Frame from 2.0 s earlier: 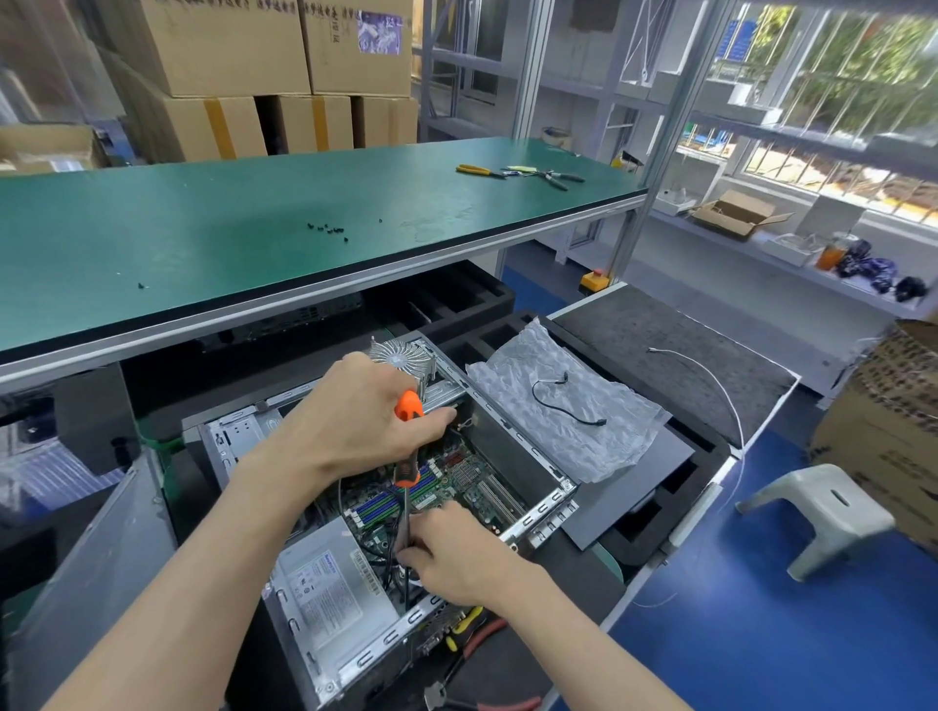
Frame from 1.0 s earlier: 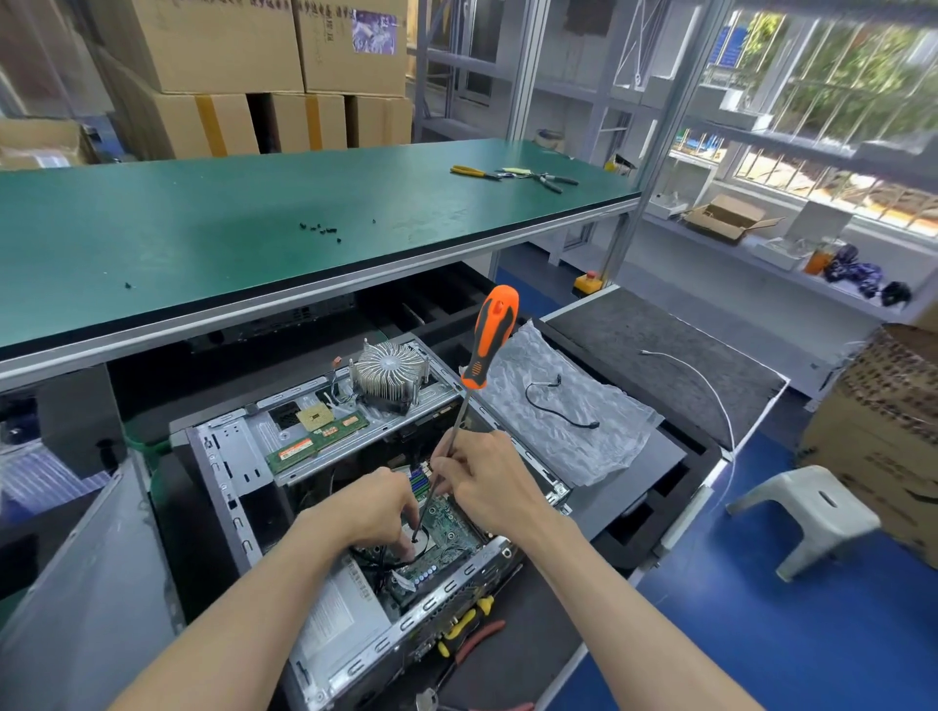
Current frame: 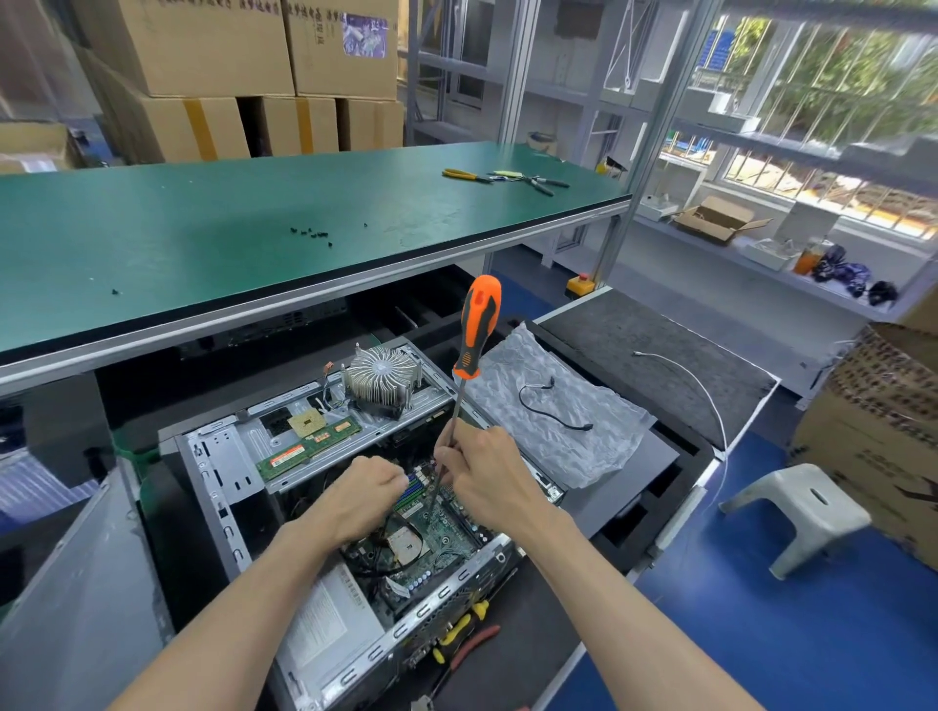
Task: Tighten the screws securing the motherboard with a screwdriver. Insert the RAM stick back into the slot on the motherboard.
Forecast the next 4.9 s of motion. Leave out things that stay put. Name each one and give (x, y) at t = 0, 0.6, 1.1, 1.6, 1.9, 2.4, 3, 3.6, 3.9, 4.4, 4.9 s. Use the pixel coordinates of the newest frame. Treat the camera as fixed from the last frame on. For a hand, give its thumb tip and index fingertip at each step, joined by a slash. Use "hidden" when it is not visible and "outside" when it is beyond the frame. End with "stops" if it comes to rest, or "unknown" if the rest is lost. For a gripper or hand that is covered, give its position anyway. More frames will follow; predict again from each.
orange and gray screwdriver: (463, 381) (413, 442) (406, 519) (414, 581) (425, 641) outside outside stops
left hand: (398, 475)/(383, 496) (417, 464)/(379, 483) (398, 448)/(362, 482) (411, 473)/(372, 493) (416, 482)/(375, 502) (419, 494)/(377, 511) (419, 497)/(379, 513) (419, 508)/(390, 517) (420, 497)/(390, 514) (410, 453)/(424, 444) (397, 456)/(419, 415)
right hand: (443, 442)/(442, 455) (465, 445)/(444, 438) (481, 470)/(465, 464) (514, 513)/(492, 511) (537, 556)/(512, 563) (496, 650)/(490, 665) (463, 700)/(459, 660) (456, 567)/(481, 582) (443, 502)/(455, 510) (449, 508)/(450, 517) (451, 508)/(456, 523)

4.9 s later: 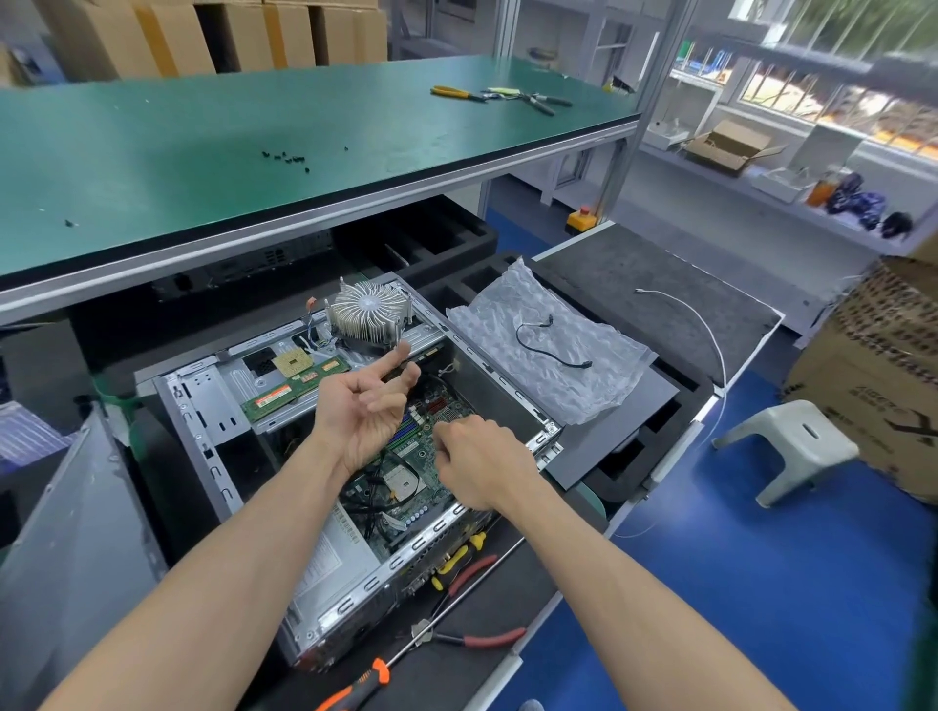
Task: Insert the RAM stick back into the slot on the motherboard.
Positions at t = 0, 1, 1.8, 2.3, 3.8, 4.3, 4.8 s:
green motherboard: (415, 459) (423, 442) (414, 445) (420, 445) (419, 445) (416, 460) (419, 460)
left hand: (388, 394)/(410, 351) (395, 471)/(403, 476) (397, 512)/(411, 508) (397, 521)/(408, 518) (402, 535)/(398, 498) (404, 416)/(381, 413) (409, 447)/(378, 411)
right hand: (446, 445)/(451, 460) (449, 451)/(454, 464) (454, 459)/(456, 468) (460, 461)/(467, 470) (442, 502)/(457, 487) (451, 494)/(463, 480) (461, 477)/(467, 475)

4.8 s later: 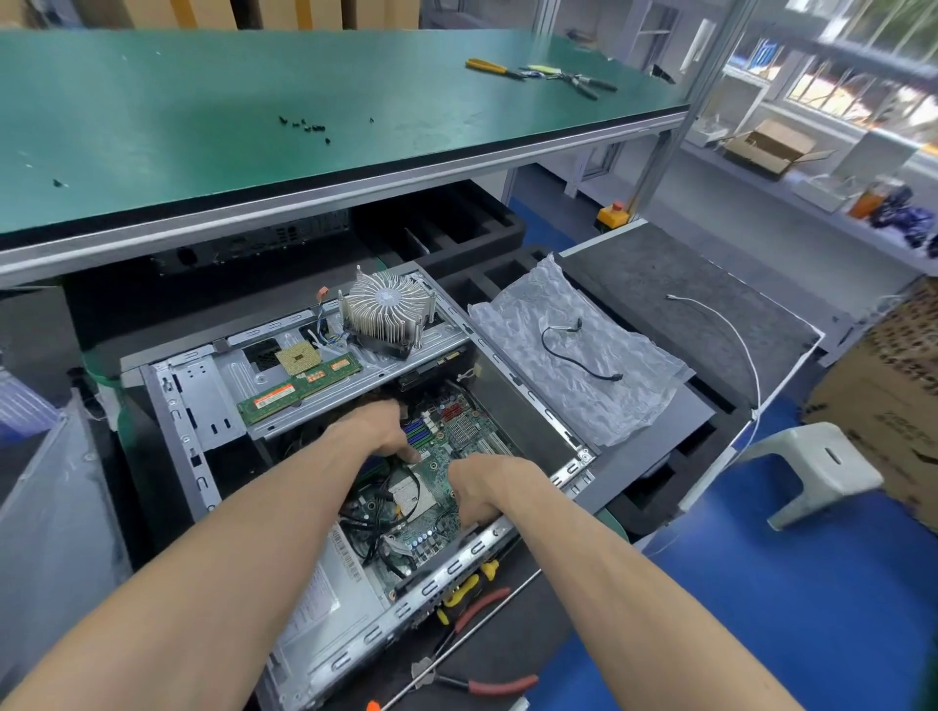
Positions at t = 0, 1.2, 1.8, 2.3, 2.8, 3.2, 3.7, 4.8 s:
green motherboard: (431, 474) (424, 455) stops
left hand: (421, 457)/(388, 414) (411, 551)/(414, 531) (410, 541)/(430, 518) (414, 536)/(426, 529) (408, 539)/(424, 526) (415, 531)/(432, 519) (412, 549)/(436, 519) (400, 541)/(416, 533)
right hand: (476, 498)/(484, 499) (440, 519)/(456, 487) (459, 506)/(458, 482) (462, 498)/(454, 478) (461, 498)/(453, 476) (466, 493)/(457, 480) (466, 494)/(457, 479) (460, 504)/(455, 481)

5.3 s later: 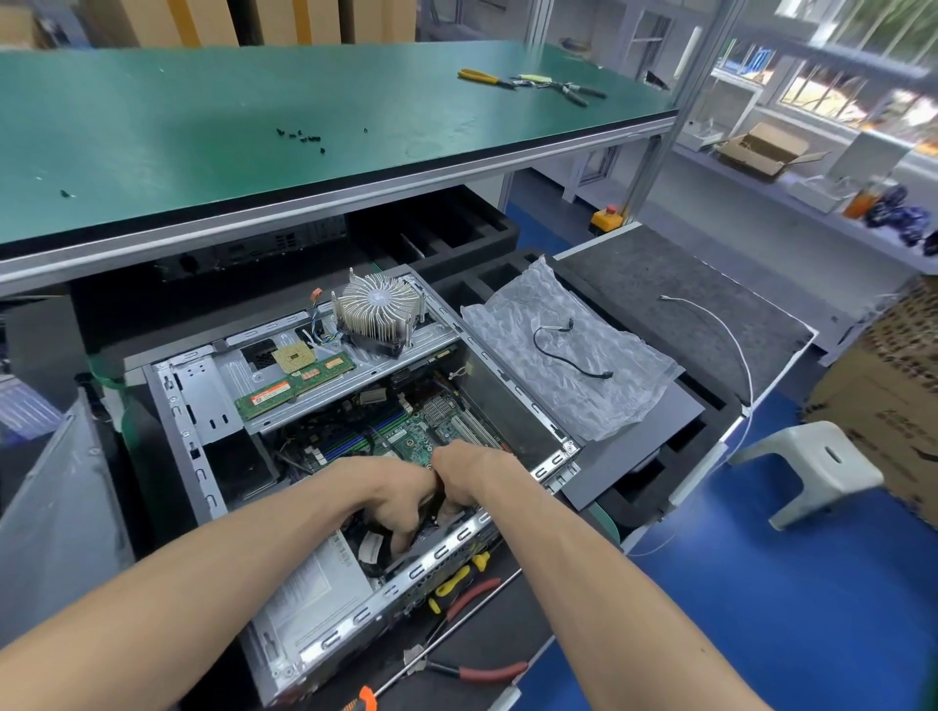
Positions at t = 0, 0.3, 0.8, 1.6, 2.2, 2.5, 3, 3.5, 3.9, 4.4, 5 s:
left hand: (396, 547)/(414, 525) (392, 504)/(379, 482) (409, 514)/(395, 495) (390, 531)/(385, 525) (386, 534)/(379, 514) (384, 557)/(379, 501) (401, 533)/(357, 488) (359, 493)/(347, 476) (396, 508)/(366, 484) (390, 506)/(354, 484) (389, 509)/(355, 484)
right hand: (449, 495)/(444, 474) (442, 498)/(454, 486) (438, 509)/(448, 478) (439, 502)/(449, 476) (433, 489)/(448, 473) (423, 477)/(443, 462) (420, 460)/(440, 442) (421, 459)/(431, 450) (424, 453)/(414, 446) (443, 460)/(454, 465) (449, 468)/(441, 439)

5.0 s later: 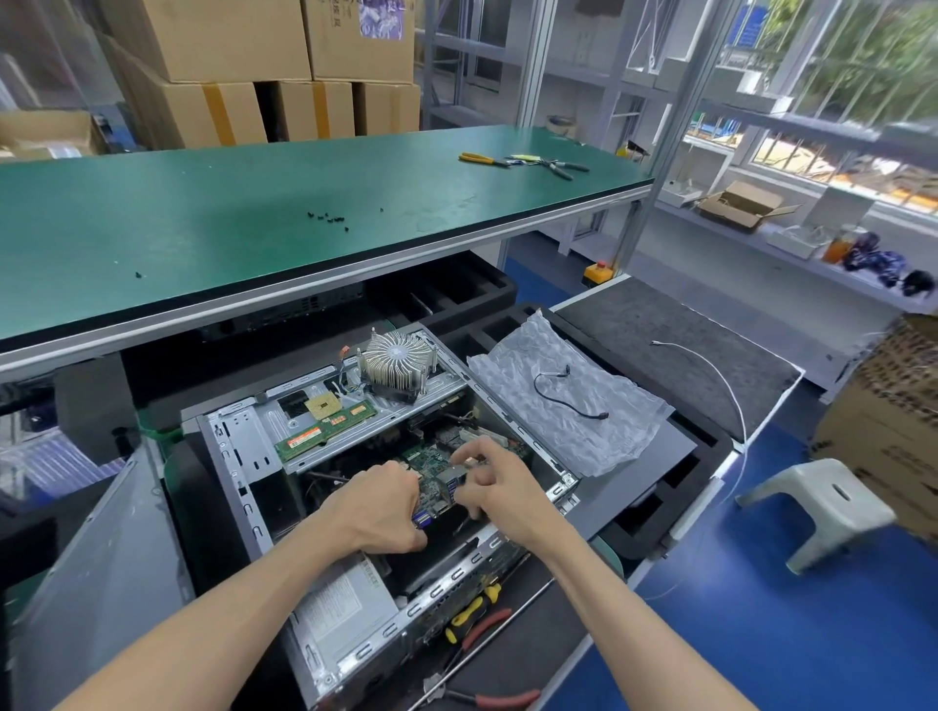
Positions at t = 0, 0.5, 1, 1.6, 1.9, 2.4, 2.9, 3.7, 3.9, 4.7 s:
green motherboard: (434, 475) (435, 473) (428, 472) (418, 471) (416, 472) (412, 469) (390, 470) (403, 459) (407, 452) (429, 441)
left hand: (410, 539)/(380, 515) (409, 534)/(380, 515) (403, 526)/(379, 511) (383, 523)/(358, 504) (382, 518)/(358, 502) (375, 513)/(354, 499) (352, 508)/(325, 492) (368, 490)/(336, 474) (376, 480)/(343, 459) (382, 442)/(388, 465)
right hand: (462, 497)/(454, 472) (478, 497)/(450, 443) (473, 477)/(455, 452) (455, 469)/(436, 452) (452, 468)/(434, 449) (450, 465)/(430, 442) (426, 470)/(414, 448) (439, 459)/(440, 441) (453, 448)/(455, 433) (497, 407)/(485, 395)

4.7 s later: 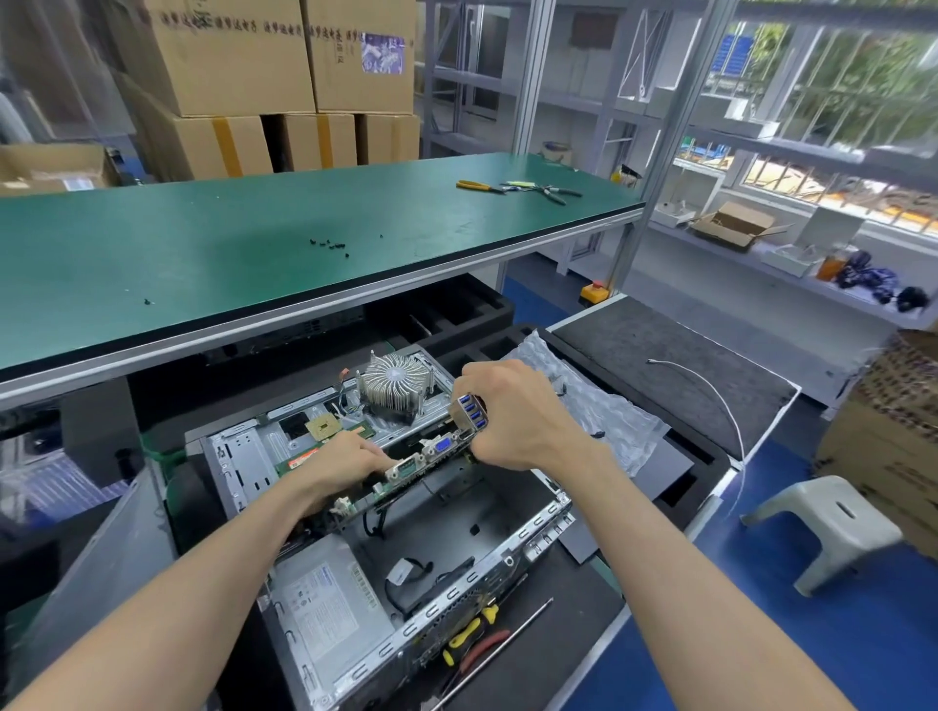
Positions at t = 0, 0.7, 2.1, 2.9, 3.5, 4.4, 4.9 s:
green motherboard: (424, 460) (410, 456) (486, 442) (563, 410) (589, 436) (582, 467) (581, 477)
left hand: (378, 463)/(384, 485) (345, 473)/(359, 486) (429, 437)/(386, 458) (416, 464)/(397, 487) (421, 471)/(398, 491) stops
right hand: (487, 427)/(476, 415) (473, 428)/(478, 407) (595, 422)/(581, 394) (629, 416)/(634, 428) (622, 428)/(631, 443) (632, 470)/(640, 478) (646, 465)/(648, 492)

